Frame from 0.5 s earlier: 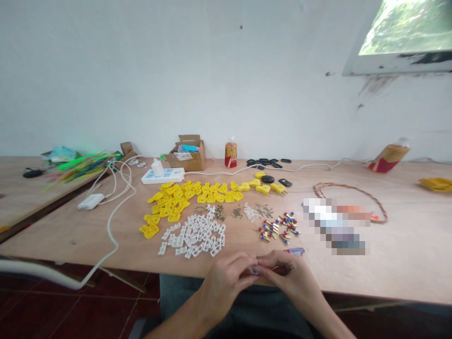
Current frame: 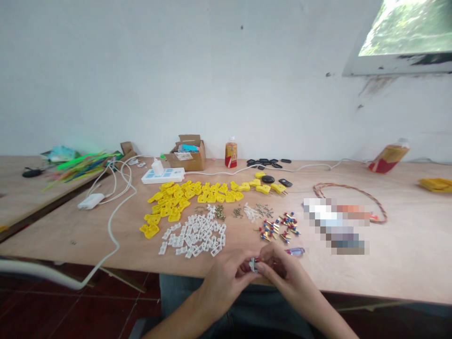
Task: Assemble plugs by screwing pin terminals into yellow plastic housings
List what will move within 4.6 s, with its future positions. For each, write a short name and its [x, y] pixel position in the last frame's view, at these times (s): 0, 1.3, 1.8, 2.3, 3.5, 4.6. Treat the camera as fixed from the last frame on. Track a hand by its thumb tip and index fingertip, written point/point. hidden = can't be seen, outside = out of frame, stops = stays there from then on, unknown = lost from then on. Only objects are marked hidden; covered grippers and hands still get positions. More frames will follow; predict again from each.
white plastic plug insert: [253, 265] [255, 265] [246, 256] [245, 234] hidden hidden
left hand: [259, 274]/[261, 259] [259, 274]/[256, 262] [252, 261]/[256, 254] [233, 233]/[248, 228] [207, 277]/[212, 280] [247, 262]/[242, 253]
right hand: [257, 261]/[258, 264] [262, 258]/[255, 269] [266, 254]/[265, 269] [266, 253]/[264, 269] [262, 261]/[255, 267] [255, 257]/[257, 258]

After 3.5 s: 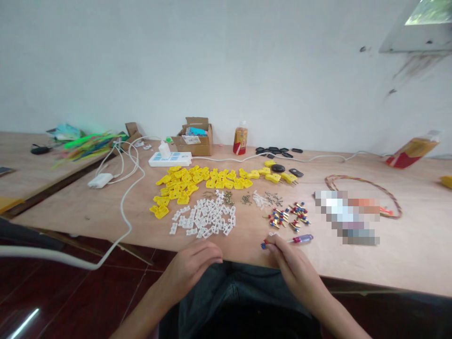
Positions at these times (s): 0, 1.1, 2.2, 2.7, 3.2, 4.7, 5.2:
left hand: [218, 258]/[223, 260] [259, 247]/[254, 238] [274, 243]/[280, 235] [273, 243]/[280, 226] [275, 238]/[272, 214] [258, 248]/[261, 250] [257, 242]/[259, 246]
right hand: [272, 247]/[265, 251] [268, 243]/[269, 243] [274, 239]/[272, 237] [274, 236]/[270, 235] [275, 233]/[270, 234] [274, 322]/[261, 336] [271, 316]/[270, 311]

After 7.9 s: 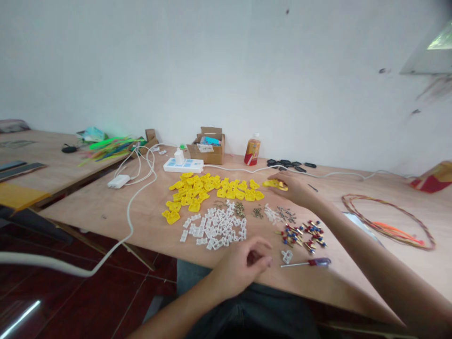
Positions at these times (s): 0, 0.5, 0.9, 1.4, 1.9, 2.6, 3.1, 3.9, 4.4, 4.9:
screwdriver with red and purple handle: [311, 263] hidden hidden hidden [312, 264] [315, 275] [311, 276] [293, 260] [294, 267] [293, 262]
yellow plug body: [274, 184] [266, 258] [275, 284] [273, 281] [269, 271] [271, 273] [270, 273] [271, 273] [272, 273] [273, 268]
left hand: [273, 265]/[271, 255] [275, 267]/[272, 238] [287, 304]/[292, 271] [286, 298]/[291, 271] [279, 287]/[280, 256] [279, 287]/[282, 262] [279, 288]/[282, 262] [280, 291]/[279, 262] [280, 286]/[279, 262] [277, 277]/[279, 262]
right hand: [268, 190]/[266, 183] [277, 256]/[274, 245] [281, 254]/[276, 249] [242, 231]/[238, 220] [320, 269]/[308, 262] [315, 281]/[308, 276] [310, 276]/[306, 277] [297, 261]/[302, 255] [298, 274]/[293, 262] [302, 269]/[295, 264]

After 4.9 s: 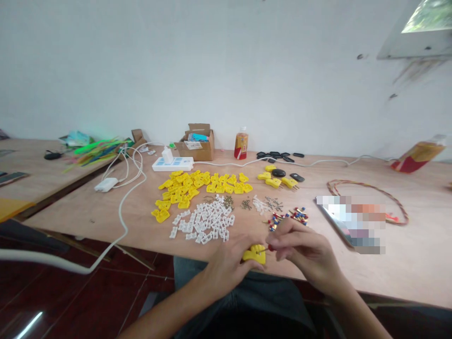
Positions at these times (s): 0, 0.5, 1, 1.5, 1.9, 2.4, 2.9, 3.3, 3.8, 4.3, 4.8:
screwdriver with red and purple handle: [270, 247] [271, 244] [270, 244] [271, 243] [269, 244] [268, 241] [270, 243] [282, 241] [299, 229] [293, 228] [274, 249]
left hand: [262, 262]/[264, 248] [251, 257]/[265, 244] [251, 256]/[265, 246] [249, 255]/[262, 248] [252, 256]/[262, 246] [264, 266]/[264, 246] [263, 259]/[262, 252] [252, 242]/[259, 249] [234, 203]/[241, 201] [222, 201]/[224, 198] [248, 255]/[255, 237]
right hand: [277, 252]/[270, 248] [281, 244]/[269, 238] [274, 254]/[267, 242] [275, 248]/[270, 245] [274, 248]/[266, 242] [274, 247]/[265, 239] [273, 249]/[267, 248] [290, 245]/[289, 245] [305, 230]/[309, 226] [295, 231]/[288, 226] [264, 249]/[255, 239]

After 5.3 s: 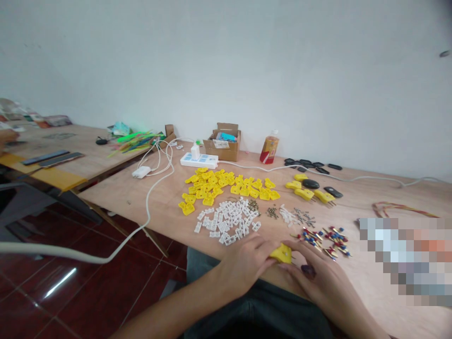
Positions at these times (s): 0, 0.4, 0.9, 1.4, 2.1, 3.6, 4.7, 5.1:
screwdriver with red and purple handle: [307, 270] [324, 270] hidden hidden [342, 232] [329, 256] [320, 259] [320, 256]
yellow plug body: [280, 254] [280, 258] [283, 254] [282, 253] [283, 255] [292, 258] [298, 259] [295, 255]
yellow plug cover: [282, 251] [293, 249] [270, 191] hidden hidden hidden hidden hidden
left hand: [276, 263]/[280, 248] [283, 266]/[279, 251] [287, 272]/[293, 257] [284, 273]/[291, 259] [287, 273]/[292, 264] [291, 276]/[292, 271] [286, 271]/[294, 267] [289, 270]/[294, 269]
right hand: [288, 259]/[283, 245] [298, 254]/[297, 246] [269, 193]/[264, 191] [253, 183]/[251, 184] [334, 225]/[330, 228] [323, 257]/[308, 252] [314, 263]/[315, 259] [322, 259]/[311, 265]

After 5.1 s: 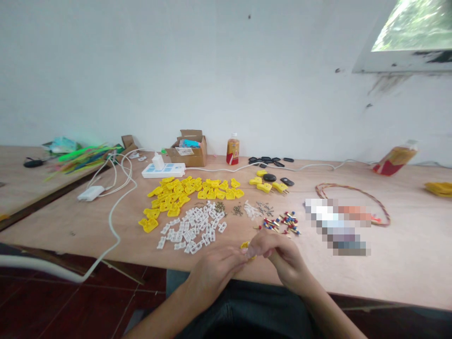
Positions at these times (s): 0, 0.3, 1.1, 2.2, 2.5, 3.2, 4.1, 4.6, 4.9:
screwdriver with red and purple handle: [262, 245] [261, 243] [260, 249] [266, 242] [262, 244] [264, 248] [265, 243] [273, 241] [317, 219]
yellow plug body: [246, 249] [249, 250] [249, 251] [252, 252] [251, 252] [254, 255] [258, 254] [256, 254] [252, 252]
left hand: [247, 264]/[252, 261] [245, 265]/[254, 259] [247, 266]/[255, 259] [243, 264]/[252, 257] [245, 265]/[255, 262] [256, 257]/[254, 254] [258, 257]/[262, 249] [257, 256]/[262, 252] [261, 222]/[268, 221]
right hand: [265, 247]/[256, 254] [260, 248]/[256, 240] [267, 246]/[259, 248] [261, 247]/[262, 240] [265, 247]/[262, 239] [265, 256]/[261, 250] [270, 245]/[262, 236] [282, 241]/[280, 237] [324, 219]/[332, 213]

